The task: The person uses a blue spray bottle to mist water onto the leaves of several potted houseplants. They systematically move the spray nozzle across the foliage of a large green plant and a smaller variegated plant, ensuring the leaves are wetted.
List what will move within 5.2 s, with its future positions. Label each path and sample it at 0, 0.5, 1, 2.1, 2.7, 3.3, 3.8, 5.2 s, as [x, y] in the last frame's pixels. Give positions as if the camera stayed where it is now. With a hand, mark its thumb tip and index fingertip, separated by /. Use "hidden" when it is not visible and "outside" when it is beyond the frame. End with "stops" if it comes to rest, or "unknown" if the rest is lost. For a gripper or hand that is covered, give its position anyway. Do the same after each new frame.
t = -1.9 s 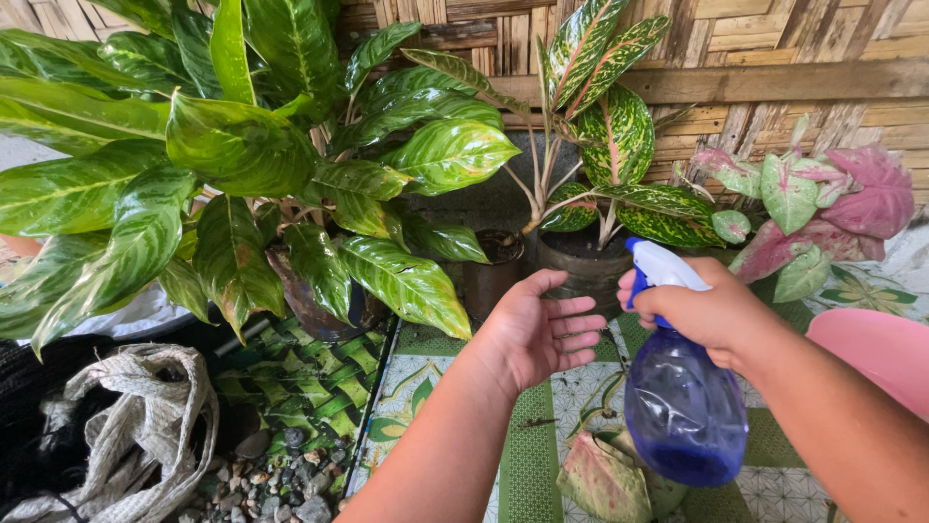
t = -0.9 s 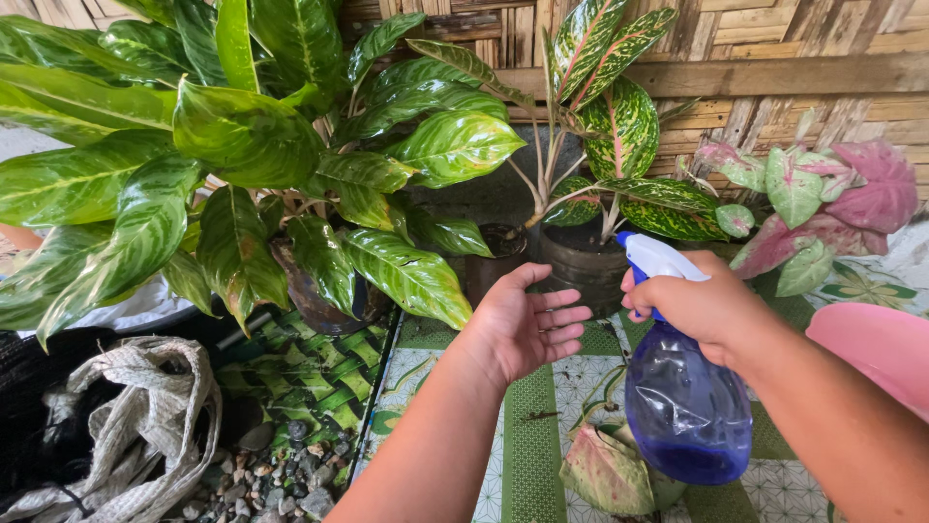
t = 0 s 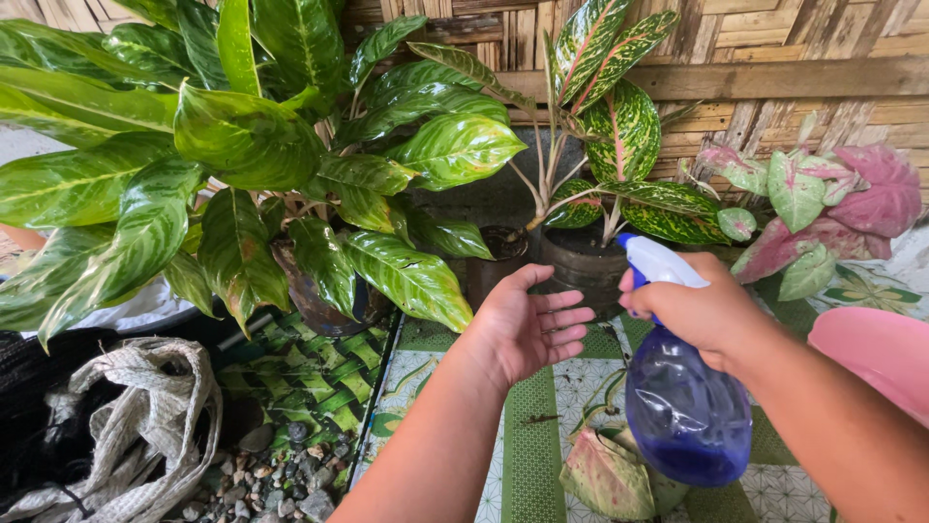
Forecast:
blue spray bottle with white trigger head: [682, 375] [671, 359] [666, 370] [664, 369] [666, 371] [666, 368] [666, 376] [647, 350]
right hand: [631, 299]/[623, 289] [650, 290]/[650, 278] [636, 303]/[634, 287] [637, 297]/[638, 283] [633, 301]/[635, 289] [636, 296]/[639, 291] [631, 306]/[632, 299] [615, 270]/[629, 280]

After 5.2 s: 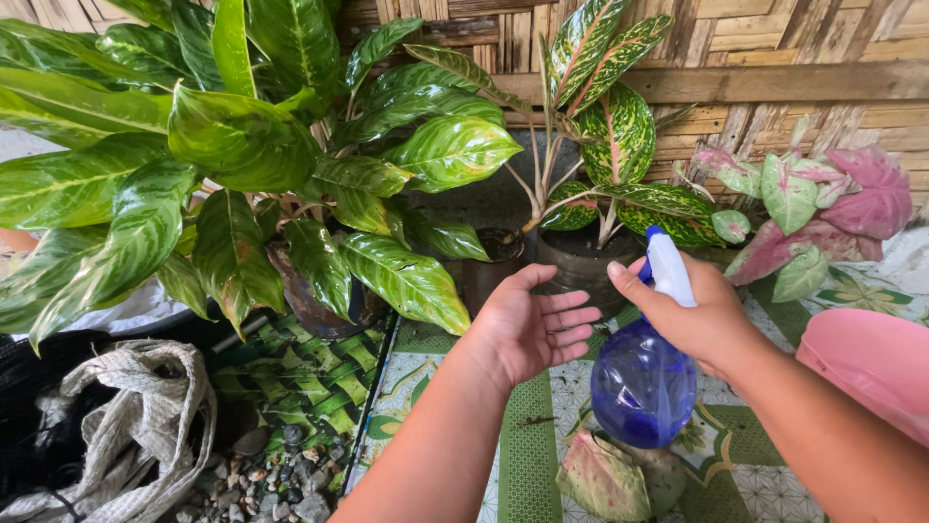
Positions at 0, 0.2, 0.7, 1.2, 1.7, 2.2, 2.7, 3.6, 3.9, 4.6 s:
blue spray bottle with white trigger head: [647, 353] [662, 368] [662, 366] [666, 371] [663, 380] [641, 375] [608, 367] [550, 344] [539, 338] [561, 327]
left hand: [552, 267]/[588, 297] [554, 267]/[588, 297] [553, 268]/[587, 297] [547, 267]/[582, 295] [539, 270]/[558, 293] [502, 265]/[525, 274] [434, 259]/[455, 251] [397, 243]/[418, 234] [393, 244]/[416, 234] [414, 239]/[434, 230]
right hand: [616, 272]/[630, 282] [622, 267]/[638, 295] [630, 296]/[633, 290] [636, 300]/[632, 286] [626, 304]/[620, 293] [603, 306]/[590, 293] [568, 298]/[551, 287] [514, 262]/[499, 252] [505, 266]/[485, 254] [523, 262]/[497, 248]

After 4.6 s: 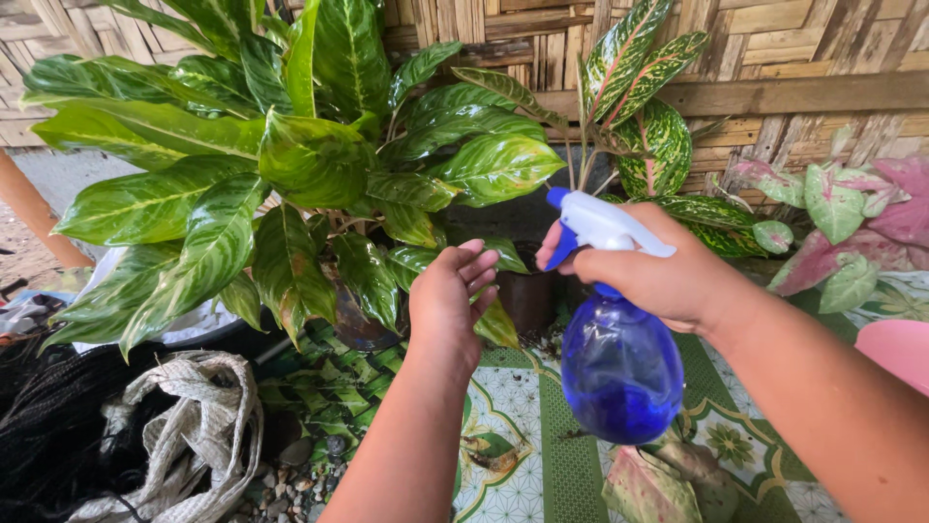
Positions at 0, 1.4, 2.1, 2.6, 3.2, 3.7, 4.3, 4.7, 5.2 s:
blue spray bottle with white trigger head: [618, 336] [637, 337] [629, 334] [625, 334] [638, 341] [636, 337] [633, 332] [632, 331] [634, 322]
right hand: [579, 272]/[552, 259] [595, 263]/[574, 242] [591, 266]/[560, 254] [591, 257]/[561, 239] [593, 270]/[571, 260] [594, 269]/[564, 248] [592, 258]/[580, 246] [596, 265]/[563, 247] [605, 255]/[574, 234]

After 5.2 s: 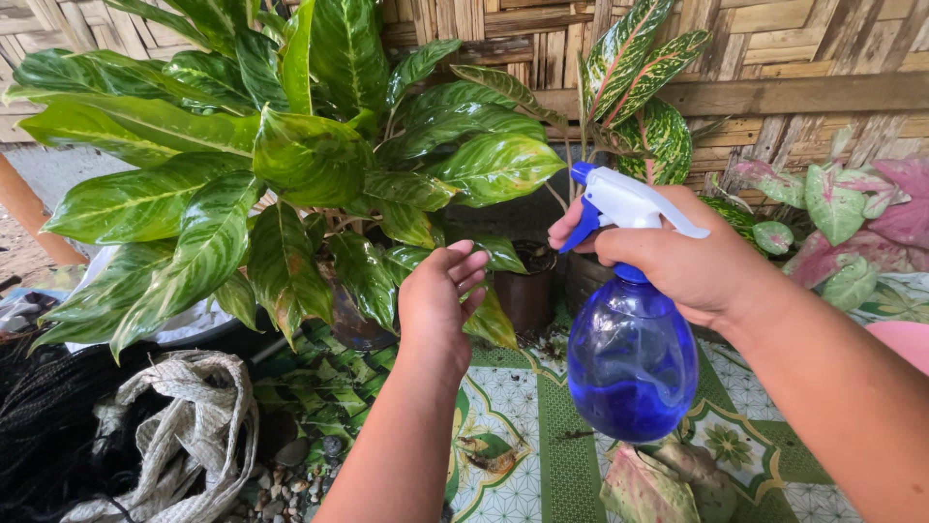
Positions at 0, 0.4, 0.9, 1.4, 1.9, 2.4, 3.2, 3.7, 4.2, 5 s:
blue spray bottle with white trigger head: [631, 323] [629, 323] [638, 315] [638, 317] [637, 316] [625, 347] [575, 407] [520, 430] [450, 458] [480, 424]
left hand: [452, 253]/[471, 245] [455, 252]/[473, 243] [455, 252]/[474, 244] [454, 254]/[474, 245] [453, 254]/[472, 246] [444, 257]/[463, 247] [408, 257]/[424, 249] [338, 274]/[354, 266] [322, 292]/[340, 286] [322, 281]/[339, 273]
right hand: [602, 254]/[571, 233] [600, 243]/[584, 223] [602, 233]/[593, 219] [612, 232]/[599, 216] [605, 241]/[588, 221] [576, 281]/[550, 269] [514, 334]/[515, 327] [461, 355]/[466, 344] [402, 381]/[395, 368] [426, 366]/[427, 355]

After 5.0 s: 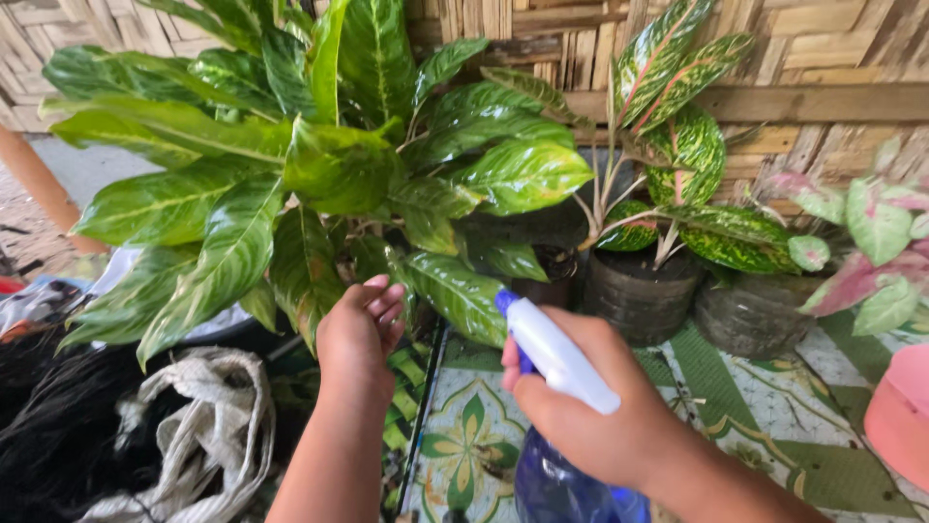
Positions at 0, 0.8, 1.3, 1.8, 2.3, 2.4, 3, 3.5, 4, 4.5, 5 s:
blue spray bottle with white trigger head: [575, 443] [542, 430] [511, 426] [493, 411] [489, 404] [487, 404] [485, 405] [474, 399] [470, 402] [473, 395] [478, 401]
left hand: [371, 287]/[386, 278] [382, 275]/[401, 269] [373, 267]/[395, 261] [370, 265]/[392, 260] [372, 267]/[393, 260] [374, 267]/[395, 262] [374, 273]/[396, 269] stops
right hand: [511, 382]/[510, 370] [481, 362]/[473, 343] [462, 363]/[459, 346] [456, 351]/[446, 340] [446, 348]/[439, 332] [443, 349]/[435, 333] [436, 339]/[430, 330] [432, 338]/[427, 321] [425, 341]/[419, 324] [427, 332]/[421, 317] [434, 335]/[428, 321]

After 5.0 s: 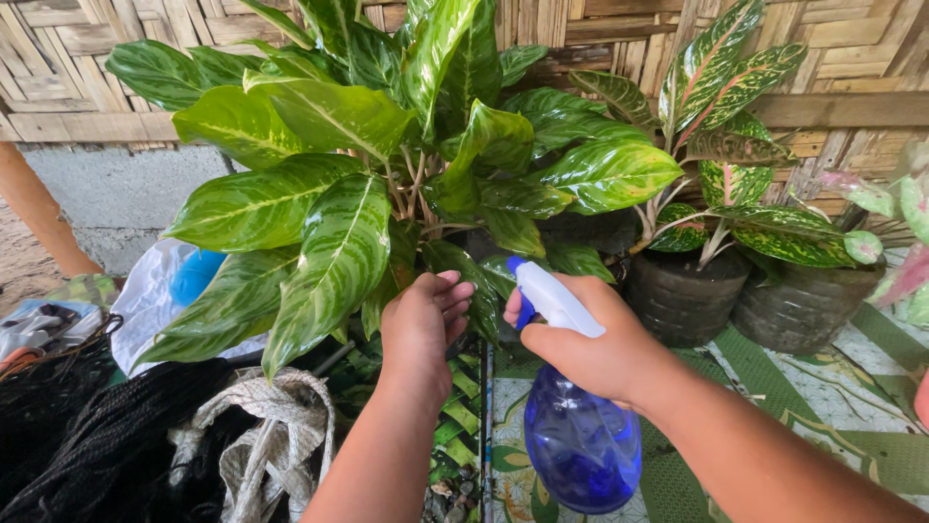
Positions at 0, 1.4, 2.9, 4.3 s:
blue spray bottle with white trigger head: [576, 402] [833, 486] [861, 490] [864, 464]
left hand: [437, 280]/[456, 277] [667, 333]/[688, 341] [703, 357]/[714, 362] [697, 338]/[712, 345]
right hand: [523, 334]/[514, 319] [793, 386]/[787, 374] [806, 382]/[799, 373] [821, 361]/[814, 347]

